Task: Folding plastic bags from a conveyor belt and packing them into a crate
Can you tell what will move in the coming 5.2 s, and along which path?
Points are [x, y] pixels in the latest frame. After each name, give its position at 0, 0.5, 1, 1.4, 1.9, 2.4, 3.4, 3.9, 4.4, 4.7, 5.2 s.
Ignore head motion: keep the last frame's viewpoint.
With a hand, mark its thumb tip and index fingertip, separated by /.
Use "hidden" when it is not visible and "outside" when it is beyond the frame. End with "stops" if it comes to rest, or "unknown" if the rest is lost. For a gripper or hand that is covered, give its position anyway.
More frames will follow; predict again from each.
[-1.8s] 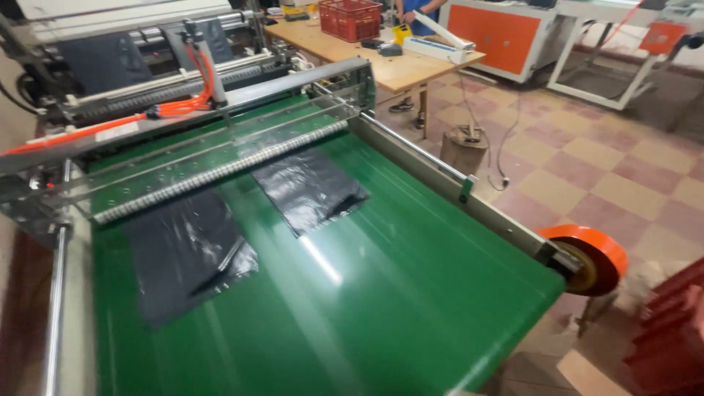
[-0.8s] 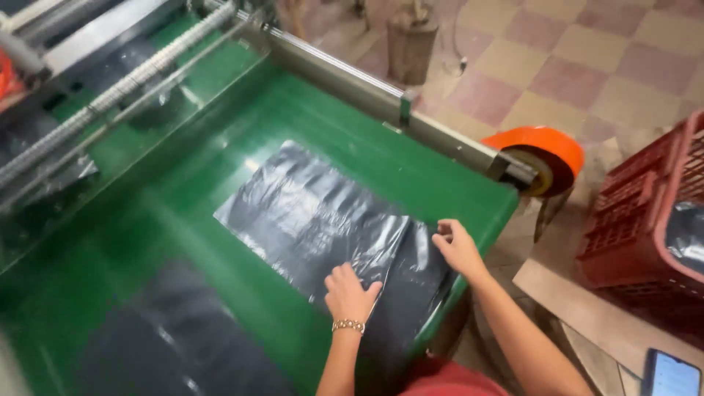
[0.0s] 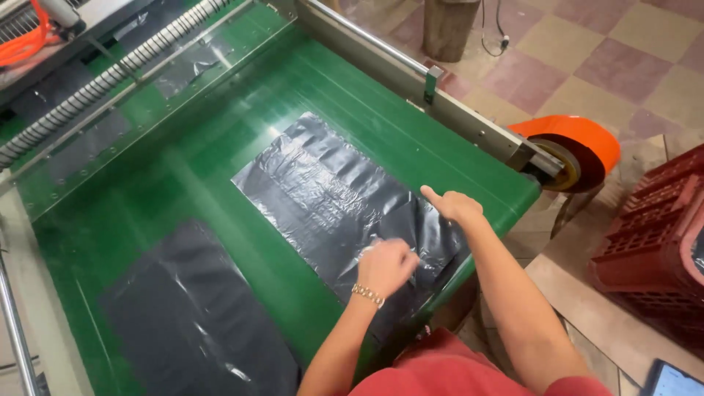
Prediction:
black plastic bag stack: [350, 220] [346, 219] [342, 226] [334, 229] [321, 230] [317, 232] [318, 201] [331, 223] [334, 225] [340, 229] [363, 244]
left hand: [421, 260]/[405, 261] [404, 234]/[390, 230] [419, 225]/[408, 222] [433, 269]/[416, 231] [395, 309]/[389, 306] [325, 295]/[321, 289] [312, 210]/[315, 209] [276, 244]/[296, 235] [343, 234]/[322, 216] [354, 272]/[321, 241] [371, 265]/[375, 270]
right hand: [420, 186]/[446, 213] [426, 194]/[445, 212] [427, 200]/[439, 212] [435, 222]/[442, 205] [437, 211]/[429, 200] [438, 211]/[427, 206] [342, 162]/[350, 150] [398, 204]/[387, 201] [352, 229]/[337, 206] [363, 208]/[361, 177] [392, 281]/[373, 278]

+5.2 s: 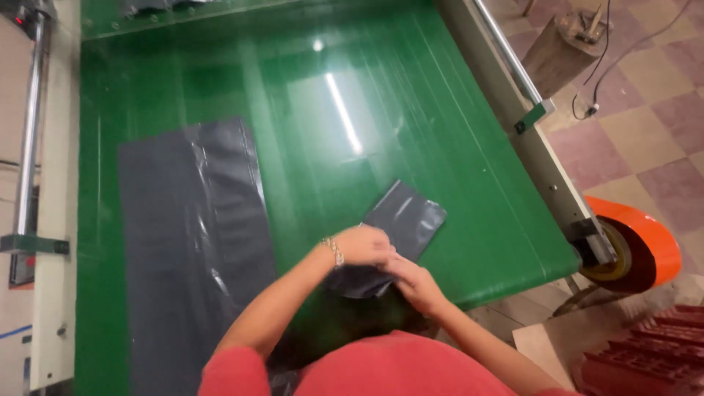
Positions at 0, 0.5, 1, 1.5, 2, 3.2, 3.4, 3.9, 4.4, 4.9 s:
black plastic bag stack: [196, 259] [196, 259] [196, 259] [196, 259] [169, 278] [177, 228] [208, 195] [214, 197] [193, 219] [180, 228]
left hand: [388, 253]/[387, 259] [376, 210]/[365, 215] [293, 268]/[278, 255] [260, 313]/[259, 300] [239, 356]/[243, 343] [114, 254]/[116, 245] [148, 175]/[145, 171] [155, 170]/[142, 171] [115, 199]/[154, 200] [188, 218]/[173, 197]
right hand: [396, 277]/[381, 266] [421, 243]/[417, 238] [344, 298]/[344, 283] [267, 309]/[266, 289] [274, 323]/[248, 298] [263, 236]/[255, 223] [250, 156]/[256, 151] [240, 158]/[252, 139] [242, 216]/[230, 212] [173, 244]/[172, 207]

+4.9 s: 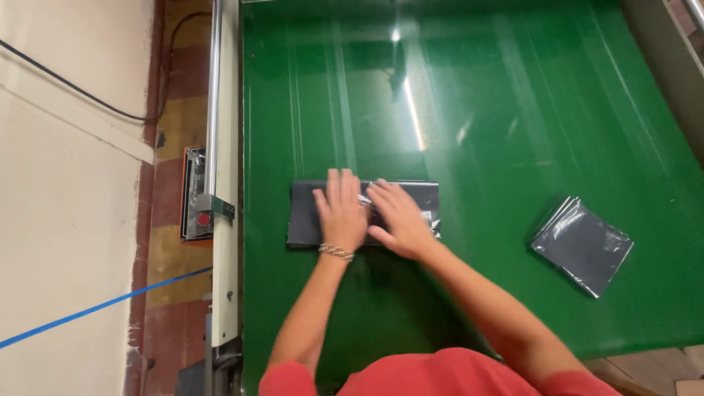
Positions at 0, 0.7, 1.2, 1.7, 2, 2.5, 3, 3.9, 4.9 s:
black plastic bag stack: [364, 213] [372, 225] [401, 235] [418, 242] [545, 245] [568, 229] [598, 253] outside outside
left hand: [365, 203]/[356, 179] [349, 282]/[344, 276] [378, 228]/[363, 230] [409, 223]/[400, 219] [533, 227]/[520, 221] [563, 206]/[546, 206] [600, 238]/[593, 221] outside outside
right hand: [366, 230]/[367, 192] [356, 290]/[343, 261] [420, 252]/[412, 249] [427, 266]/[428, 259] [587, 267]/[628, 257] [604, 242]/[635, 229] [615, 259]/[699, 245] outside outside

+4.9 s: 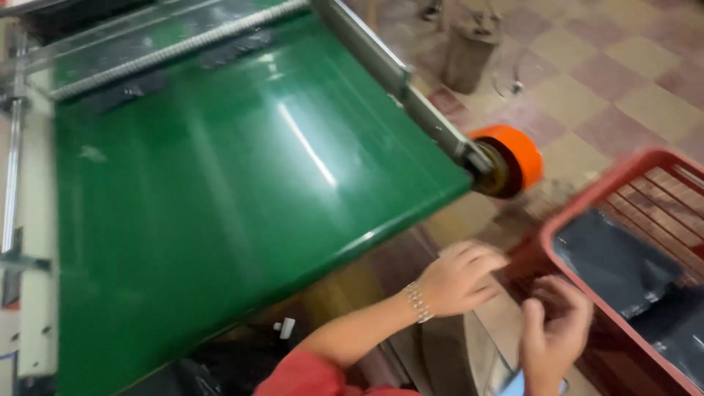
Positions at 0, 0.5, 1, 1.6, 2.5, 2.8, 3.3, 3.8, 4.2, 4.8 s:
black plastic bag stack: [127, 92] [127, 92] [127, 92] [150, 218] [132, 224] [143, 240] [190, 228] [156, 217] [164, 221] [180, 233]
left hand: [499, 289]/[505, 262] [223, 293]/[214, 275] [218, 286]/[194, 257] [198, 260]/[193, 260] [113, 331]/[114, 322] [104, 302]/[101, 296] [129, 209]/[128, 211] [131, 282]/[128, 287] [144, 266]/[123, 263] [138, 231]/[167, 226]
right hand: [538, 299]/[549, 282] [257, 256]/[259, 249] [229, 245]/[230, 236] [233, 242]/[225, 219] [206, 254]/[200, 256] [239, 259]/[239, 260] [203, 198]/[224, 188] [233, 229]/[239, 208] [237, 215]/[237, 191] [197, 188]/[195, 179]

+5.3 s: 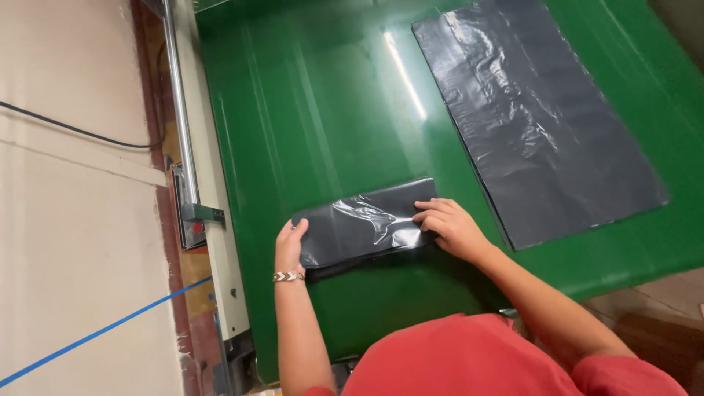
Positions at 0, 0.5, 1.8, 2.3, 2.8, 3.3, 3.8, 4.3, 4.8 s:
black plastic bag stack: [367, 224] [375, 230] [406, 233] [396, 235] stops
black plastic bag stack: [533, 119] [533, 119] [533, 119] [523, 117] [524, 113] [540, 110] [570, 158] [502, 145] [507, 144]
left hand: [302, 220]/[300, 215] [373, 223]/[360, 196] [373, 225]/[364, 227] [565, 273]/[561, 224] [574, 248]/[536, 205] [558, 238]/[546, 208] [545, 251]/[532, 242] [455, 99]/[442, 100] [506, 114]/[499, 119]
right hand: [432, 231]/[426, 230] [354, 241]/[350, 205] [432, 241]/[426, 236] [596, 182]/[639, 171] [608, 175]/[626, 167] [664, 155]/[691, 116] outside/[687, 206] [561, 86]/[566, 75] [533, 81]/[534, 70]

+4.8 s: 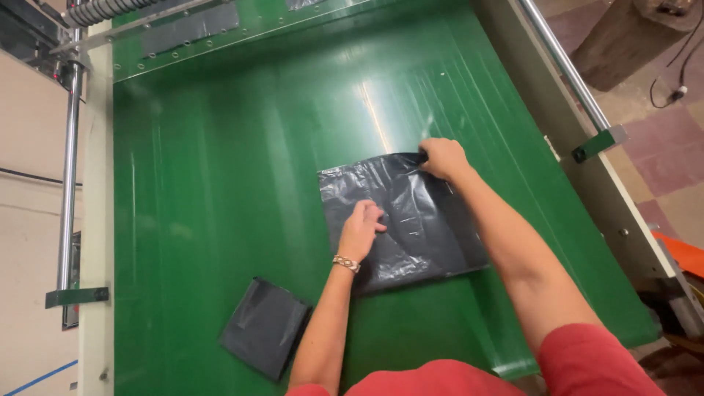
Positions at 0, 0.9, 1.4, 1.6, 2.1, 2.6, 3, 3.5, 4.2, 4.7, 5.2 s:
black plastic bag stack: [401, 222] [406, 251] [408, 251] [418, 261] [444, 259] [427, 284] [274, 307] [284, 314] outside outside outside
left hand: [375, 208]/[375, 208] [387, 246]/[379, 221] [369, 288]/[367, 297] [397, 312]/[393, 309] [417, 239]/[404, 243] [391, 300]/[382, 294] [237, 300]/[230, 298] [265, 299]/[250, 288] unknown
right hand: [420, 166]/[423, 155] [399, 253]/[397, 232] [407, 280]/[394, 247] [399, 312]/[387, 291] [459, 272]/[451, 265] [438, 287]/[454, 256] [286, 321]/[295, 302] [290, 326]/[306, 309] outside outside outside

